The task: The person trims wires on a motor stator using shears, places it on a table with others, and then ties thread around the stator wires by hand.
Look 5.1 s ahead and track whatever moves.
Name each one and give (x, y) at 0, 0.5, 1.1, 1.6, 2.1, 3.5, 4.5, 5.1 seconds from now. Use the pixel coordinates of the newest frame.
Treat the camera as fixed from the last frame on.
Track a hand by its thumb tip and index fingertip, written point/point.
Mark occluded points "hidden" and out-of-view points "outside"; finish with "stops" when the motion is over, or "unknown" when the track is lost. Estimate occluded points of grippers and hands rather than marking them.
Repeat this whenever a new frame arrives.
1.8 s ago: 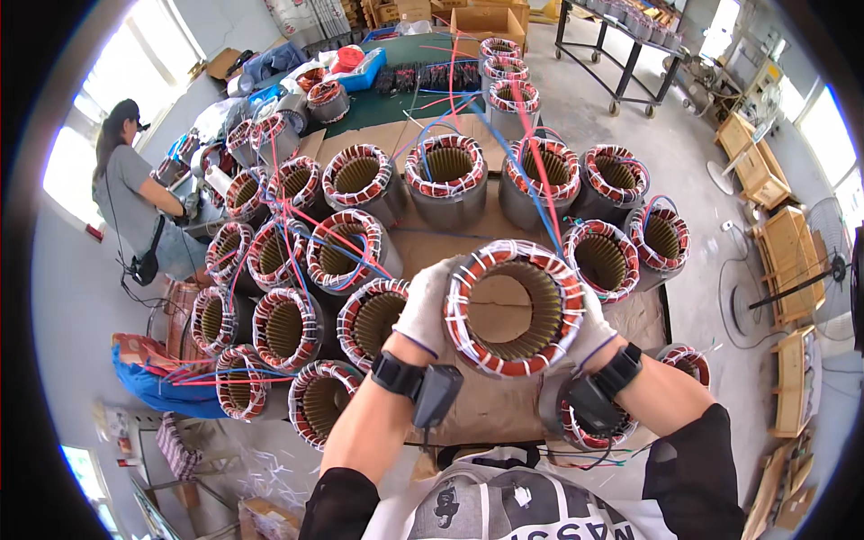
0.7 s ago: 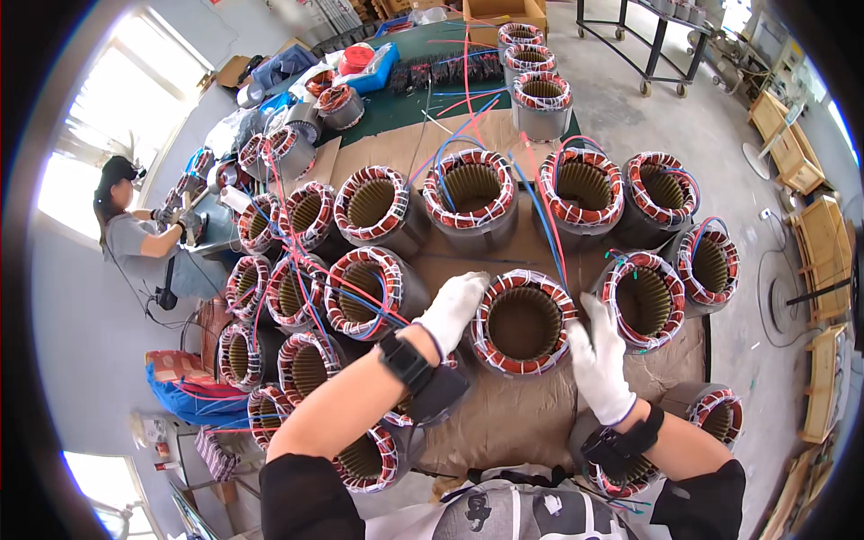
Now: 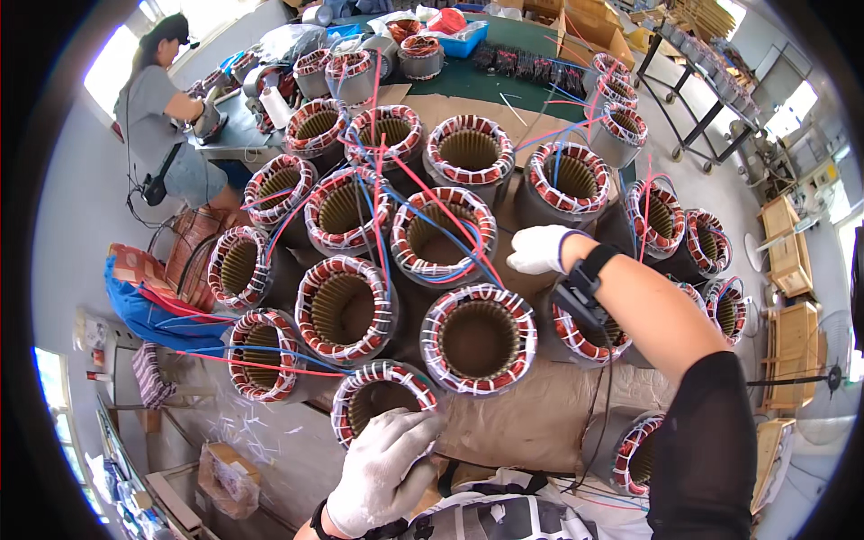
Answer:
large wound motor stator: (589, 325) (589, 325) (589, 325) (589, 325) (589, 325) (589, 325) (589, 325) (605, 293)
loose blue wire: hidden hidden hidden hidden hidden hidden (623, 369) (639, 359)
left hand: (426, 461)/(439, 423) (363, 461)/(372, 430) (358, 464)/(368, 435) (356, 450)/(363, 410) (436, 304)/(440, 274) (475, 187)/(467, 173) (584, 281)/(586, 255) (588, 344)/(581, 318)
right hand: (512, 262)/(526, 261) (548, 244)/(551, 252) (504, 265)/(508, 259) (516, 232)/(517, 235) (524, 211)/(523, 214) (539, 235)/(535, 239) (572, 363)/(563, 358) (594, 344)/(583, 344)

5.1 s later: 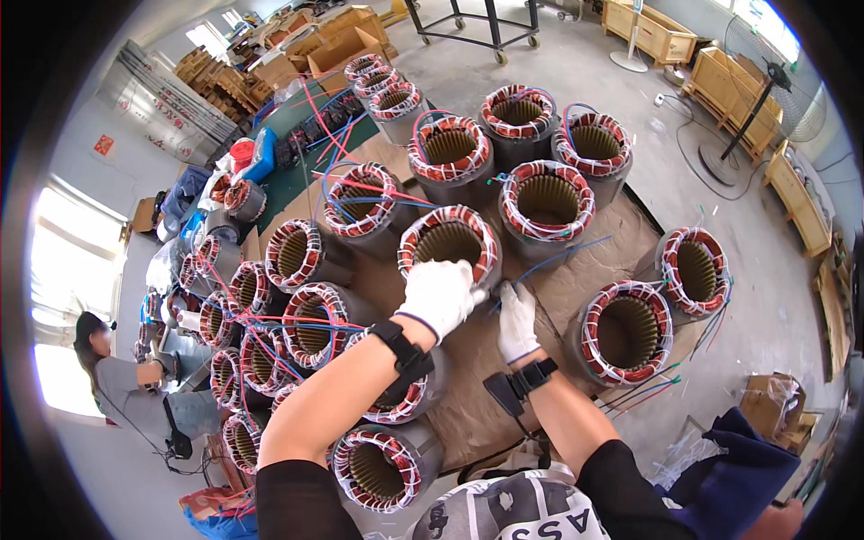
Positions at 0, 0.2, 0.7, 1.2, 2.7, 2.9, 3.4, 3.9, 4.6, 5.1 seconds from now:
large wound motor stator: (450, 252) (448, 255) (455, 235) (443, 298) hidden hidden hidden hidden hidden hidden
loose blue wire: (558, 258) (543, 275) (545, 238) (475, 496) outside outside outside hidden hidden hidden
left hand: (482, 298)/(458, 286) (467, 302)/(449, 285) (493, 256)/(476, 245) (508, 501)/(507, 483) outside outside unknown
right hand: (506, 285)/(497, 294) (490, 305)/(483, 307) (500, 293)/(493, 294) (539, 478)/(532, 476) outside outside outside outside unknown

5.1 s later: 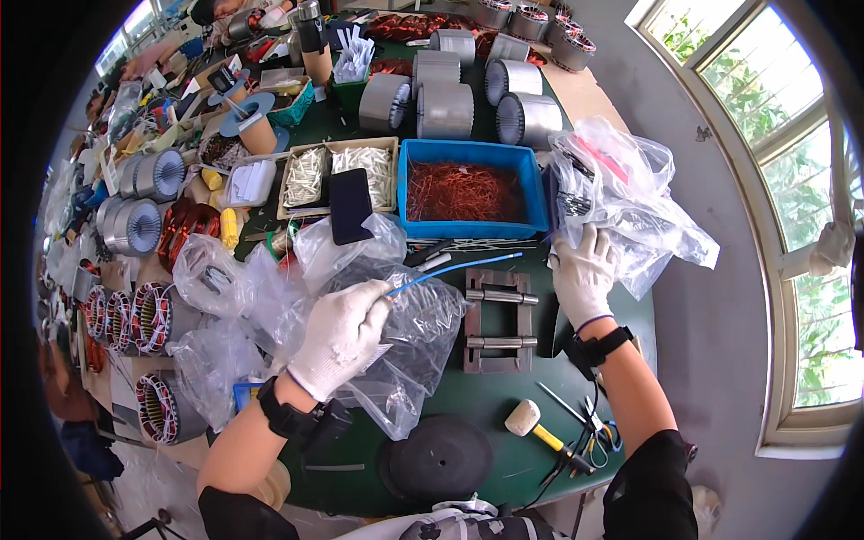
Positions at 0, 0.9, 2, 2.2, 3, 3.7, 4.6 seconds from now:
loose blue wire: (452, 267) (555, 218) hidden hidden hidden hidden hidden
dark round turntable disc: (436, 460) (436, 460) (436, 460) (436, 460) (428, 481) (333, 532) outside
white mallet with yellow and black handle: (547, 436) (547, 436) (547, 436) (524, 407) (537, 449) stops
crumpled white rag: hidden hidden hidden hidden (217, 430) (217, 430) (232, 526)
left hand: (382, 301)/(387, 289) (512, 230)/(514, 227) (559, 240)/(554, 230) (432, 427)/(422, 377) (391, 483)/(374, 470) (234, 492)/(229, 482) (246, 536)/(244, 528)
right hand: (559, 252)/(562, 233) (622, 196)/(620, 182) (603, 308)/(600, 274) (502, 434)/(503, 417) (453, 478)/(444, 466) (357, 526)/(350, 511) (312, 532)/(308, 520)

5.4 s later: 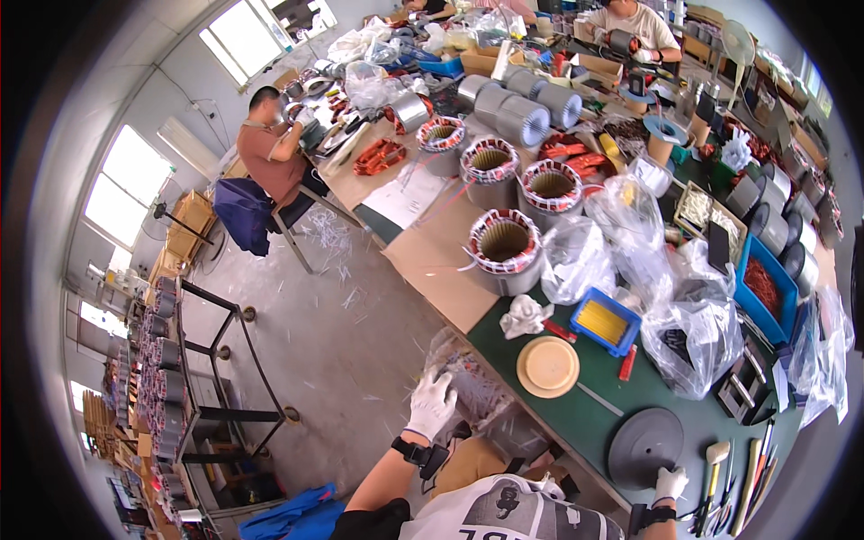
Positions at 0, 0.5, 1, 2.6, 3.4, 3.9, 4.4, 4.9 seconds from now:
small wound stator with green-tipped leads: (441, 143) (441, 143) (441, 143) (376, 284) (497, 509) (656, 467) (670, 458) (671, 464)
left hand: (452, 392)/(450, 376) (375, 335)/(378, 325) (384, 229)/(389, 223) (393, 256)/(400, 268) (527, 469)/(531, 475) (653, 414)/(657, 417) (629, 399)/(633, 407) (562, 391)/(568, 383)
right hand: (665, 475)/(677, 470) (517, 477)/(520, 475) (404, 294)/(407, 288) (427, 329)/(419, 322) (516, 526)/(519, 513) (649, 477)/(649, 465) (618, 536)/(609, 535) outside/(453, 538)

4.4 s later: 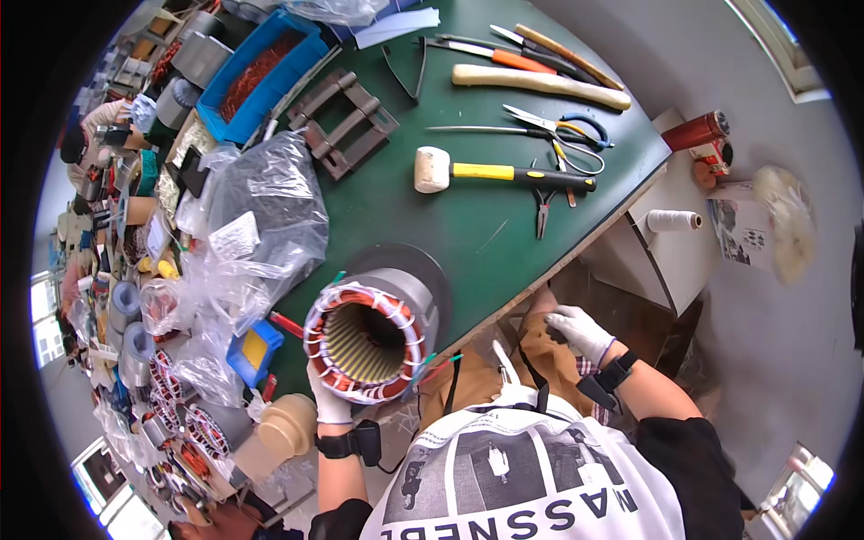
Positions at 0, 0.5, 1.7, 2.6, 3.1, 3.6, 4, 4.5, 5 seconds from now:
small wound stator with green-tipped leads: (369, 337) (385, 325) stops
spool of white thread: (672, 220) (672, 220) (672, 220) (672, 220) (677, 219) (719, 255) (681, 210) (691, 223) (691, 223)
length of white thread: hidden hidden hidden hidden (634, 224) (630, 264) (636, 276) (661, 264) (689, 230)
left hand: (321, 341)/(337, 326) (335, 379)/(330, 367) (272, 378)/(273, 370) (325, 435)/(321, 434) (576, 361)/(583, 351) (705, 261)/(707, 234) (669, 221)/(668, 194) (671, 222)/(675, 191) (757, 198)/(755, 191)
right hand: (543, 318)/(539, 324) (540, 442)/(532, 439) (550, 373)/(553, 370) (671, 297)/(678, 290) (672, 201)/(693, 195) (718, 273)/(699, 245) (666, 330)/(655, 328) (705, 307)/(690, 301) (693, 324)/(683, 320)

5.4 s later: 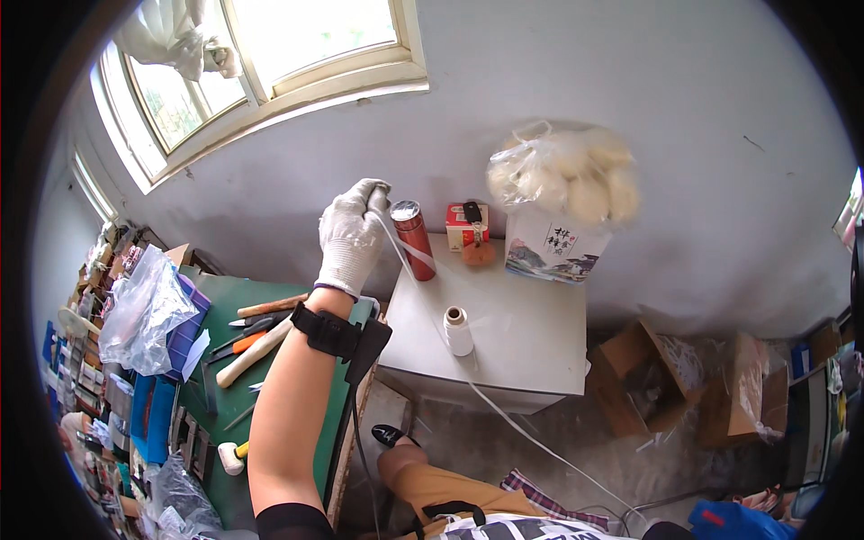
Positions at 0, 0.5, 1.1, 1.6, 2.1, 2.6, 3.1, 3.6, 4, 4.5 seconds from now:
large shears with blue and yellow handles: (283, 380) (283, 380) (283, 380) (283, 380) (283, 380) (292, 372) (433, 453) (455, 424) (495, 380) (349, 373)
length of white thread: (475, 387) (487, 318) (538, 396) (560, 419) (413, 404) (406, 410) (384, 429) (414, 394) (493, 335) (412, 443)
left hand: (379, 189)/(385, 187) (462, 281)/(463, 274) (414, 209)/(410, 212) (389, 213)/(392, 206) (334, 439)/(328, 429) (339, 445)/(332, 442) (312, 450)/(315, 435) (382, 398)/(366, 362) (473, 380)/(475, 347) (347, 443)/(340, 424)
right hand: (617, 501)/(621, 494) (511, 344)/(497, 347) (602, 487)/(607, 484) (641, 468)/(640, 465) (401, 398)/(400, 394) (311, 366)/(288, 356) (437, 475)/(430, 459) (453, 436)/(436, 425) (523, 351)/(478, 383) (361, 382)/(366, 362)

